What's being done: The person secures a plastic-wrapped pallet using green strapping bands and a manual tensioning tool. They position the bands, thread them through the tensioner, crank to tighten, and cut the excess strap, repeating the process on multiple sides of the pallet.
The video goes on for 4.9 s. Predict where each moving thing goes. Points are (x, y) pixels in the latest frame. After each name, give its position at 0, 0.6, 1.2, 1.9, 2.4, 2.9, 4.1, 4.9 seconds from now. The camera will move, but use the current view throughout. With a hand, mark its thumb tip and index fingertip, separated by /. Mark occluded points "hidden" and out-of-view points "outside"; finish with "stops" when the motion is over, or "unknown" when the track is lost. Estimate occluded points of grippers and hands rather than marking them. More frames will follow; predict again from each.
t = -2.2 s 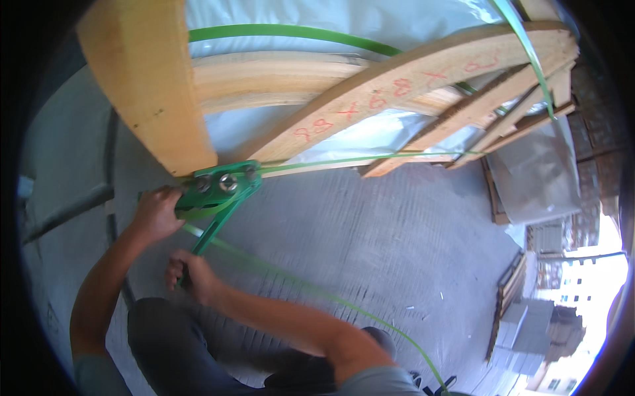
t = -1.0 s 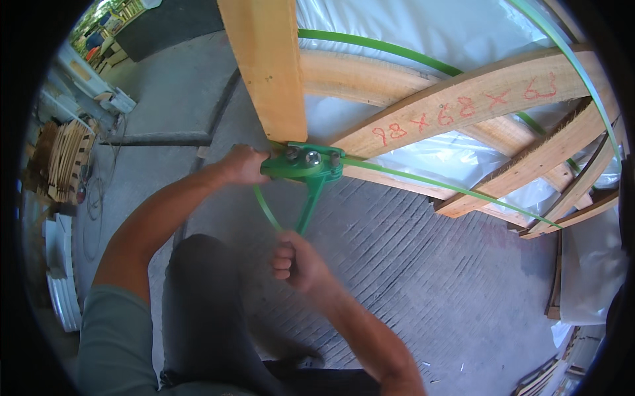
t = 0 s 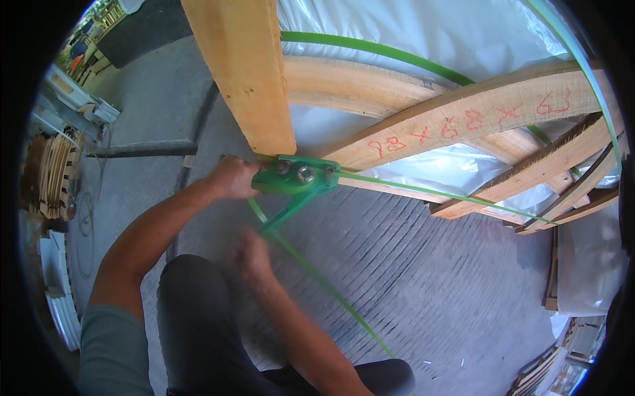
green plastic strapping band: (392, 184) (392, 184) (392, 184) (225, 345) (315, 393) (348, 347) stops
left hand: (260, 189)/(259, 168) (258, 189)/(260, 168) (258, 191)/(250, 181) (205, 268)/(201, 263) outside (134, 324)/(134, 325) outside outside
right hand: (241, 226)/(243, 237) (244, 232)/(248, 245) (234, 221)/(232, 235) outside outside outside unknown

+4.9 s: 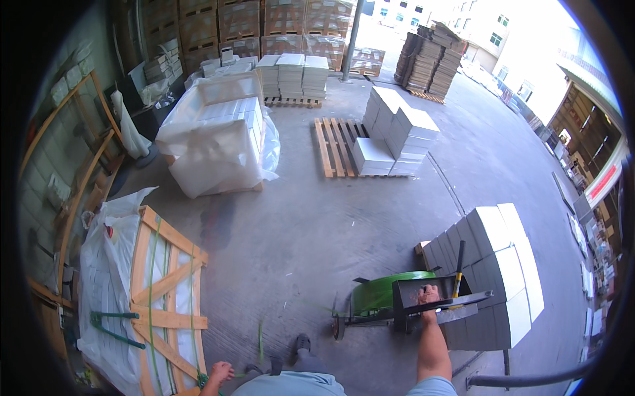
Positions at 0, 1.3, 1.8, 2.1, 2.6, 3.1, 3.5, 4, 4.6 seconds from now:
green plastic strapping band: (243, 374) (243, 374) (243, 374) (243, 374) (204, 367) stops
small metal strap seal: hidden hidden hidden (215, 377) (209, 374) (203, 371) stops
left hand: (229, 365)/(231, 366) (220, 388)/(225, 391) (226, 385)/(229, 386) (215, 379)/(216, 379) (205, 376)/(202, 373) stops
right hand: (422, 289)/(425, 289) (212, 382)/(217, 387) (224, 379)/(229, 381) (213, 374)/(218, 376) (200, 365)/(205, 365) (201, 368)/(204, 368) stops

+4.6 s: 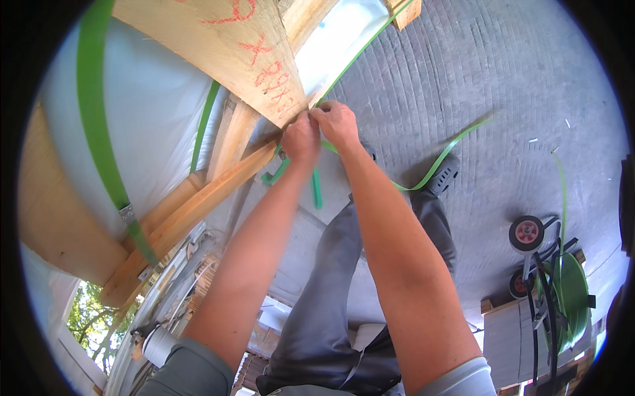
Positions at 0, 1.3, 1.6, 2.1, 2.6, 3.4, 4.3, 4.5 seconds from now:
green plastic strapping band: (322, 99) (394, 201) stops

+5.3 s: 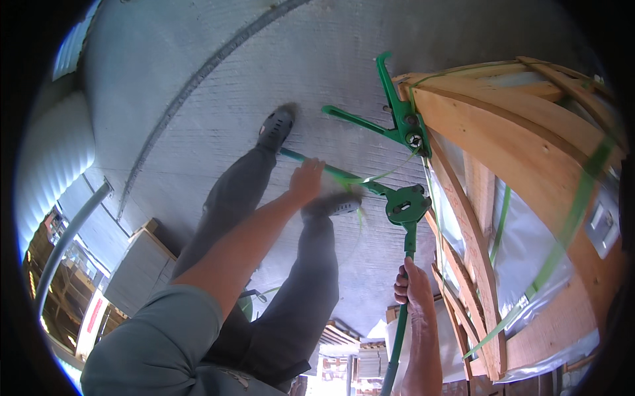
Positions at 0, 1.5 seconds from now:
long-handled green strap crimper: (406, 206) (414, 190)
left hand: (316, 178)/(322, 163) (330, 184)/(331, 181)
right hand: (408, 258)/(406, 276) (434, 223)/(431, 244)

